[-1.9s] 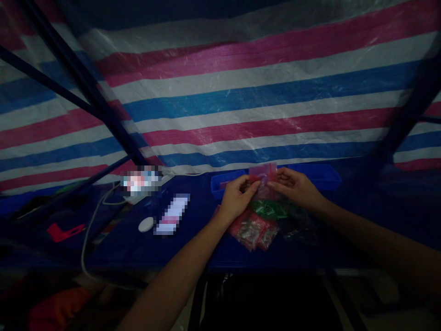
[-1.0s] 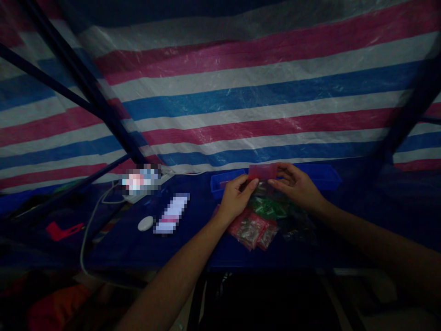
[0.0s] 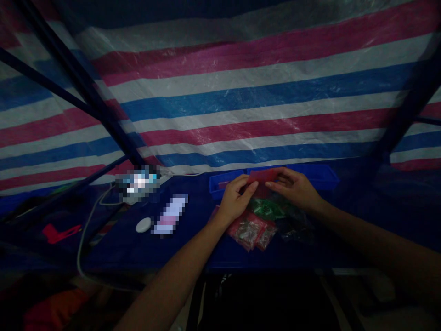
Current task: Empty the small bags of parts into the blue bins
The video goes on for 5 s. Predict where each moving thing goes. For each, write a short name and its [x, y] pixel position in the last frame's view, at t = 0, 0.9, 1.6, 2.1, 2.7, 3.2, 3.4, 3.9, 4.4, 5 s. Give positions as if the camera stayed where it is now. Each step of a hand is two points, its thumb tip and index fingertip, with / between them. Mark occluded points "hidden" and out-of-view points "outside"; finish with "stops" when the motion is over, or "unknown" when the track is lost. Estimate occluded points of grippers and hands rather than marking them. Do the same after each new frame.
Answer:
pink bag of parts: [263, 177] [262, 176] [254, 178] [269, 172] [261, 176] [257, 173] [236, 166] [227, 170] [234, 179] [224, 185]
left hand: [258, 184]/[263, 183] [258, 183]/[262, 178] [253, 180]/[257, 177] [259, 185]/[256, 172] [257, 183]/[263, 178] [256, 182]/[251, 168] [234, 170]/[233, 165] [222, 171]/[222, 167] [224, 180]/[231, 177] [233, 181]/[234, 182]
right hand: [269, 186]/[267, 174] [269, 186]/[268, 176] [272, 178]/[272, 169] [275, 173]/[278, 171] [270, 181]/[266, 182] [272, 180]/[266, 174] [275, 176]/[268, 171] [272, 178]/[269, 175] [270, 181]/[267, 177] [270, 182]/[267, 179]

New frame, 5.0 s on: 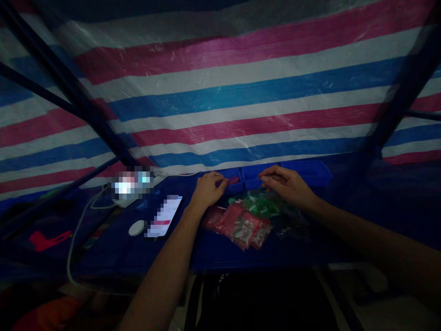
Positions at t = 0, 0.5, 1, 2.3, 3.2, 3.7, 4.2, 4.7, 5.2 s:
green bag of parts: hidden hidden [253, 197] [254, 190] [255, 183] [254, 183] [256, 185] [257, 188] [263, 174]
left hand: [227, 181]/[229, 182] [236, 184]/[232, 189] [242, 182]/[246, 181] [264, 203]/[262, 179] [262, 199]/[258, 171] [253, 188]/[254, 182] [253, 187]/[253, 177] [257, 194]/[254, 178] [250, 183]/[247, 173]
right hand: [264, 180]/[261, 177] [258, 214]/[246, 205] [258, 203]/[250, 202] [263, 183]/[262, 174] [263, 182]/[261, 173] [261, 188]/[259, 182] [260, 188]/[260, 182] [261, 194]/[259, 185] [269, 172]/[271, 166]

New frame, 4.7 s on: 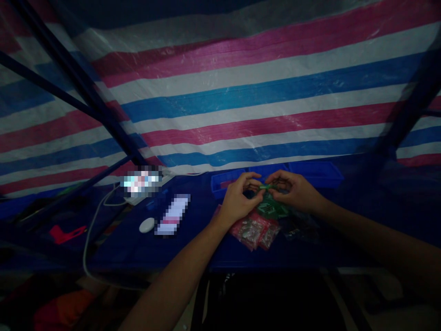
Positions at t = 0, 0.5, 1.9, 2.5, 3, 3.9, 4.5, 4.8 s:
green bag of parts: [265, 188] [272, 174] hidden hidden hidden hidden hidden hidden
left hand: [265, 194]/[262, 178] [258, 183]/[254, 172] [264, 198]/[269, 194] [265, 191]/[264, 177] [263, 189]/[263, 177] [263, 190]/[263, 177] [266, 192]/[265, 176] [267, 193]/[263, 176]
right hand: [269, 194]/[267, 185] [278, 172]/[280, 166] [283, 178]/[279, 175] [269, 190]/[266, 182] [268, 189]/[266, 181] [268, 189]/[266, 180] stops

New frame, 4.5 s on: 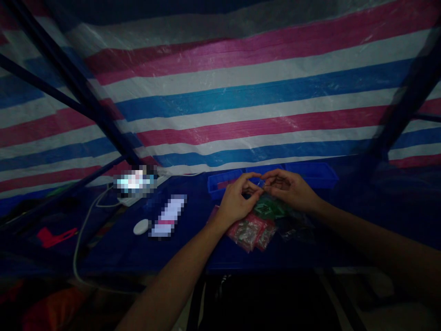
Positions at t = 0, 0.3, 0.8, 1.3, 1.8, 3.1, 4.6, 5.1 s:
right hand: [266, 190]/[263, 179] [266, 189]/[263, 177] [266, 189]/[264, 178] [265, 191]/[263, 179] [266, 193]/[263, 180] [266, 186]/[266, 182] [269, 180]/[272, 174] [266, 187]/[265, 176]

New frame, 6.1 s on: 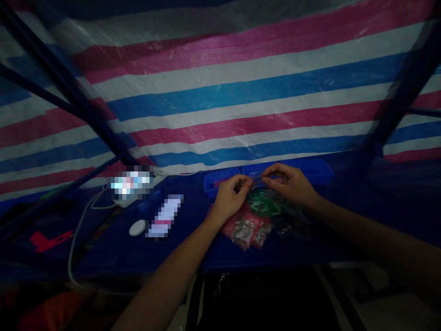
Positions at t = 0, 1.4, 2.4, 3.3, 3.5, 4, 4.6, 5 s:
green bag of parts: hidden [256, 196] [253, 186] [256, 182] [258, 183] [261, 180] [251, 181] [249, 178]
left hand: [253, 182]/[254, 184] [262, 202]/[263, 196] [259, 191]/[256, 178] [260, 191]/[255, 178] [260, 192]/[255, 176] [258, 189]/[254, 173] [254, 184]/[259, 179] [254, 186]/[252, 169]
right hand: [264, 180]/[264, 177] [265, 184]/[262, 180] [262, 186]/[261, 177] [261, 190]/[261, 179] [262, 190]/[261, 181] [262, 186]/[263, 177] [263, 182]/[259, 178] [261, 186]/[255, 184]

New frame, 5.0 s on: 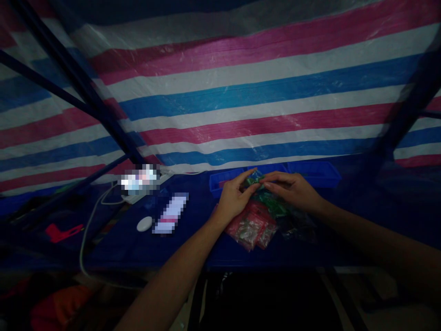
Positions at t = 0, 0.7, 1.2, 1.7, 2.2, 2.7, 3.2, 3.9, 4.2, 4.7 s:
green bag of parts: [254, 178] [262, 181] [259, 183] [259, 179] [256, 183] [258, 176] [249, 177] [258, 175] [269, 167] [305, 157]
left hand: [260, 186]/[257, 170] [263, 190]/[258, 170] [258, 183]/[261, 179] [258, 183]/[252, 171] [257, 182]/[260, 174] [258, 183]/[253, 166] [255, 179]/[253, 166] [257, 182]/[257, 169] [262, 188]/[260, 167] [272, 206]/[275, 194]
right hand: [267, 187]/[260, 184] [266, 190]/[263, 172] [266, 192]/[263, 185] [268, 188]/[260, 182] [267, 196]/[258, 192] [268, 186]/[259, 182] [265, 198]/[253, 184] [270, 186]/[260, 176] [278, 173]/[275, 168] [305, 161]/[299, 155]

